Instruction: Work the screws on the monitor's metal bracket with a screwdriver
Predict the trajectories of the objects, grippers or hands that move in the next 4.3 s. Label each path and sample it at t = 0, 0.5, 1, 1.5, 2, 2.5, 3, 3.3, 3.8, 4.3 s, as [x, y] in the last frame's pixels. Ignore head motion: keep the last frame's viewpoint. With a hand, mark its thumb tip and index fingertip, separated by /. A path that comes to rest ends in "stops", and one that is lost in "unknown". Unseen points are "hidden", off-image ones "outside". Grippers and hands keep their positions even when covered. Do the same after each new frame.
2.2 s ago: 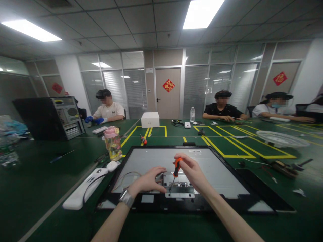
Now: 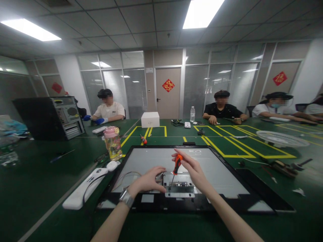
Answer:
orange and black screwdriver: [176, 169] [186, 165] [188, 168] [189, 168] [188, 168] [187, 169] [188, 168] [189, 168] [190, 168] [187, 169]
right hand: [180, 160]/[174, 151] [186, 155]/[186, 146] [184, 156]/[184, 151] [186, 156]/[185, 152] [187, 154]/[185, 156] [186, 152]/[183, 153] [189, 151]/[185, 150] [188, 151]/[186, 152] [190, 151]/[188, 151] [187, 153]/[183, 152]

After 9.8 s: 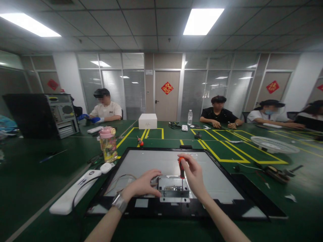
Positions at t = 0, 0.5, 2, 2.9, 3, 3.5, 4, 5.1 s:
right hand: [182, 159]/[178, 157] [183, 159]/[181, 159] [183, 159]/[180, 164] [181, 158]/[179, 162] [183, 157]/[178, 159] [184, 157]/[178, 157] [183, 158]/[179, 159] [181, 158]/[179, 160]

